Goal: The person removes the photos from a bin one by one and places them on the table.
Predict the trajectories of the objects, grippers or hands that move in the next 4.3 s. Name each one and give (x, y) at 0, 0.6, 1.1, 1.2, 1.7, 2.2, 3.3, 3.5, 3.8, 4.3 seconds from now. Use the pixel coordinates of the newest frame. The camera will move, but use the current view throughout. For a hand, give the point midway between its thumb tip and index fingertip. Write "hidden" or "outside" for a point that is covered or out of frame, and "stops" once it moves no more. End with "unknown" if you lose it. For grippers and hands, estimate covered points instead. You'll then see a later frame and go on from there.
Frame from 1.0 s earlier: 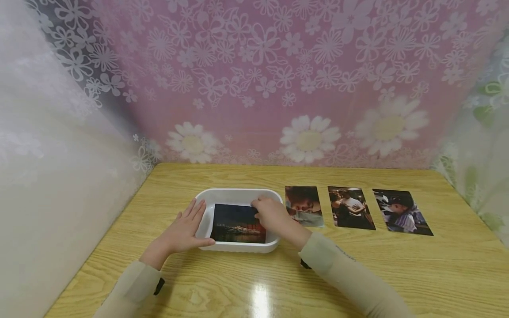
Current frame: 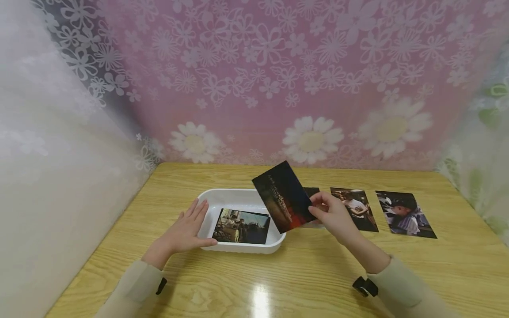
dark photo of a ship at night: (285, 197) (320, 227) (319, 246) (319, 248) (316, 262) (314, 263) stops
right hand: (314, 205) (347, 242) (347, 261) (346, 263) (342, 280) (339, 278) (321, 239) (309, 231) (289, 221) (263, 216)

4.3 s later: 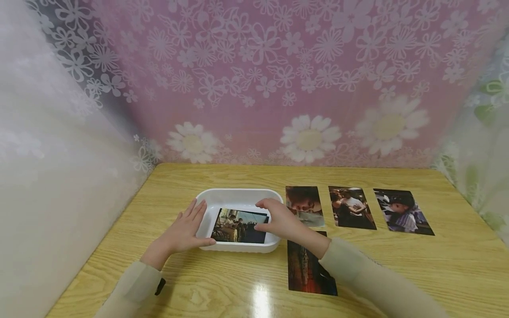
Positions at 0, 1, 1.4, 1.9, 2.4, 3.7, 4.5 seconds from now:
photo of people outdoors under pale blue sky: (240, 226) (239, 226) (240, 225) (238, 223) (240, 218) (322, 220) (367, 248)
right hand: (261, 216) (255, 227) (257, 229) (254, 214) (259, 206) (348, 228) (393, 260)

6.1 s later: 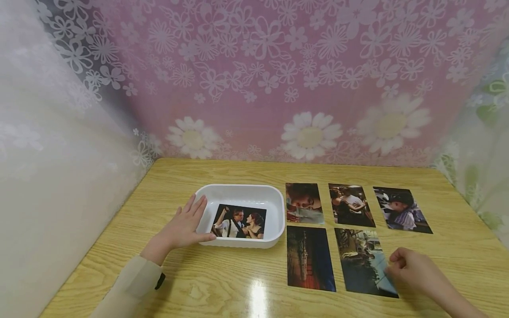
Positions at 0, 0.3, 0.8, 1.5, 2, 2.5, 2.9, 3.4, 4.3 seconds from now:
photo of a dancing couple: (239, 222) (239, 222) (239, 222) (239, 222) (240, 223) (240, 223) (238, 222) (239, 222) (306, 194)
right hand: (391, 264) (371, 245) (311, 224) (256, 216) (252, 222) (254, 223) (255, 215) (258, 207) (331, 192)

